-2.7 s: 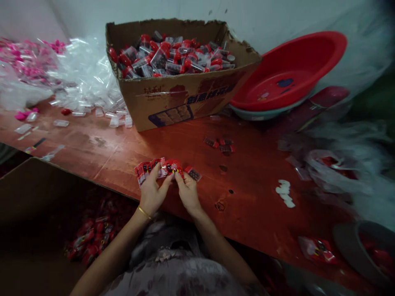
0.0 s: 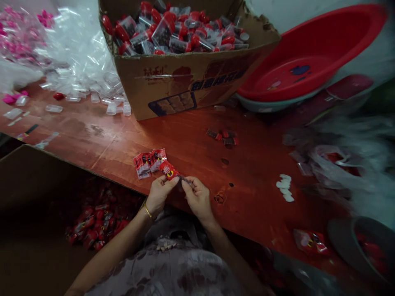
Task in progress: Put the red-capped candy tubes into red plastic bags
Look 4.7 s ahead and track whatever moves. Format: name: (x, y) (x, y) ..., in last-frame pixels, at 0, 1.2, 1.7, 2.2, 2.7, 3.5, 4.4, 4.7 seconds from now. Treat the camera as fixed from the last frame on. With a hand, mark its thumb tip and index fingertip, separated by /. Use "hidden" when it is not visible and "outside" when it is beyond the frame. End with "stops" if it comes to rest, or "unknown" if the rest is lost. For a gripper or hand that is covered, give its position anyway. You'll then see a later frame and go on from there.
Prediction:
red plastic bag: hidden hidden hidden hidden (169, 161) (164, 167) (173, 174) (175, 178)
red-capped candy tube: (214, 135) (214, 134) (198, 163) (199, 165) (199, 165) (196, 173) (188, 188) (184, 190)
red-capped candy tube: (228, 134) hidden (208, 153) stops
right hand: (182, 183)/(181, 183) (219, 133)/(227, 128) (202, 166)/(203, 153) (183, 173)/(180, 167) (177, 165)/(173, 173) (191, 178)/(197, 171) (192, 192)/(186, 188) (189, 191)/(183, 189)

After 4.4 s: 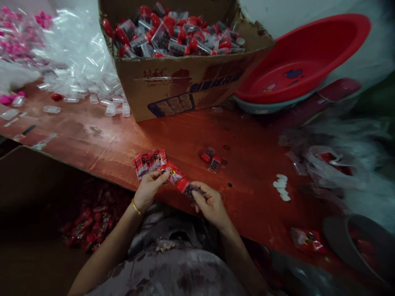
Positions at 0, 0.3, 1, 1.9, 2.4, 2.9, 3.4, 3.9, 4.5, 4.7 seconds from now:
red plastic bag: (173, 174) (174, 178) (168, 174) (154, 173) (144, 182) hidden hidden hidden hidden hidden
red plastic bag: hidden hidden hidden hidden hidden hidden hidden (166, 158) (159, 167) (166, 168)
red-capped candy tube: (188, 188) (184, 190) (182, 183) (163, 182) hidden hidden hidden hidden hidden hidden
red-capped candy tube: (215, 164) (215, 164) (215, 164) (215, 164) (215, 164) (194, 163) (187, 162) stops
left hand: (172, 173)/(172, 175) (173, 175)/(175, 176) (179, 181)/(176, 178) (158, 174)/(164, 172) (156, 187)/(160, 186) (81, 198)/(69, 193) (158, 162)/(161, 160) (161, 167)/(158, 154) (159, 169)/(155, 172) (164, 169)/(160, 173)
right hand: (192, 192)/(186, 188) (189, 191)/(182, 189) (185, 187)/(179, 182) (163, 185)/(163, 180) (157, 189)/(165, 191) (192, 169)/(198, 159) (181, 176)/(180, 169) (166, 161)/(162, 166) (184, 161)/(192, 161) (187, 163)/(192, 163)

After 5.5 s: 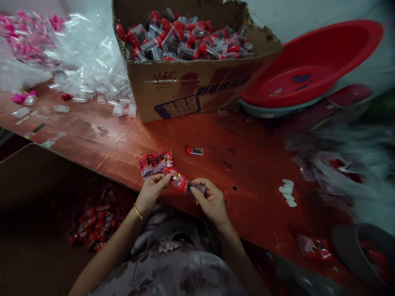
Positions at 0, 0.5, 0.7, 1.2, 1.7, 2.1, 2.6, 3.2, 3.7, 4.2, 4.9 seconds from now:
red plastic bag: (177, 179) (170, 172) (171, 171) (156, 176) hidden hidden hidden hidden hidden hidden hidden
red plastic bag: hidden hidden hidden hidden hidden hidden (176, 158) (167, 175) (169, 172) (173, 175) (173, 172)
red-capped candy tube: (193, 187) (184, 179) (182, 177) hidden hidden hidden hidden hidden hidden hidden hidden
red-capped candy tube: (194, 150) (194, 150) (194, 150) (194, 150) (189, 168) (191, 172) (198, 171) (195, 173) (196, 179) (191, 188) (188, 180)
left hand: (173, 175)/(171, 180) (180, 178)/(177, 179) (181, 179)/(179, 179) (166, 181)/(168, 182) (106, 184)/(108, 180) (167, 161)/(169, 160) (175, 169)/(174, 156) (169, 172)/(165, 177) (169, 168)/(167, 171) (173, 170)/(172, 172) (183, 176)/(177, 175)
right hand: (192, 188)/(191, 186) (185, 183)/(184, 182) (183, 180)/(183, 181) (171, 181)/(176, 180) (188, 173)/(186, 163) (189, 181)/(192, 169) (179, 165)/(174, 169) (189, 175)/(186, 170) (195, 181)/(197, 179) (198, 196)/(191, 190) (187, 190)/(185, 178)

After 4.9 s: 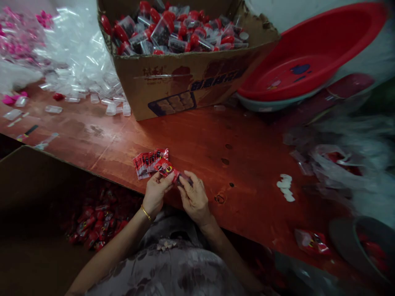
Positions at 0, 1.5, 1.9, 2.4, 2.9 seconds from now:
red plastic bag: (167, 170) (165, 168) (164, 175) (155, 182) hidden
red-capped candy tube: (181, 178) (175, 179) (174, 185) hidden hidden
left hand: (176, 175)/(171, 173) (170, 174)/(177, 177) (175, 176)/(179, 174) (165, 184)/(172, 184) (76, 200)/(82, 195)
right hand: (182, 188)/(178, 176) (175, 187)/(172, 192) (172, 190)/(172, 196) (163, 194)/(170, 199) (144, 170)/(155, 151)

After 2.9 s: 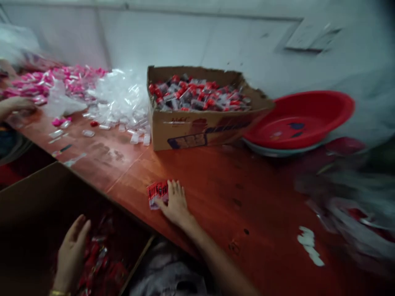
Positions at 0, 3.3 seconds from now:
cardboard box of candy tubes: (204, 111) (200, 97)
stack of red plastic bags: (159, 194) (163, 178)
left hand: (88, 221)/(92, 216) (173, 134)/(163, 116)
right hand: (158, 199)/(169, 181) (223, 130)/(215, 127)

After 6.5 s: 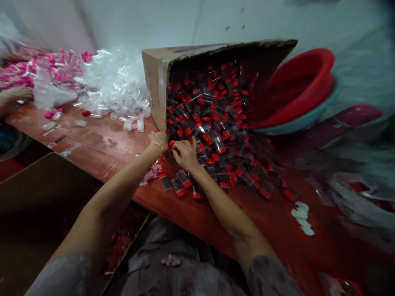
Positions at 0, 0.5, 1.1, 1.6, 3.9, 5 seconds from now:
red-capped candy tube: (172, 146) (177, 151) (179, 187) (186, 202) hidden (166, 197)
red-capped candy tube: hidden hidden hidden hidden (167, 187) (200, 212)
left hand: (166, 141)/(163, 138) (176, 162)/(182, 156) (182, 190)/(183, 177) (186, 198)/(194, 191) unknown
right hand: (173, 149)/(172, 150) (179, 154)/(181, 149) (174, 208)/(182, 181) (175, 220)/(189, 198) (160, 198)/(159, 175) (190, 218)/(198, 196)

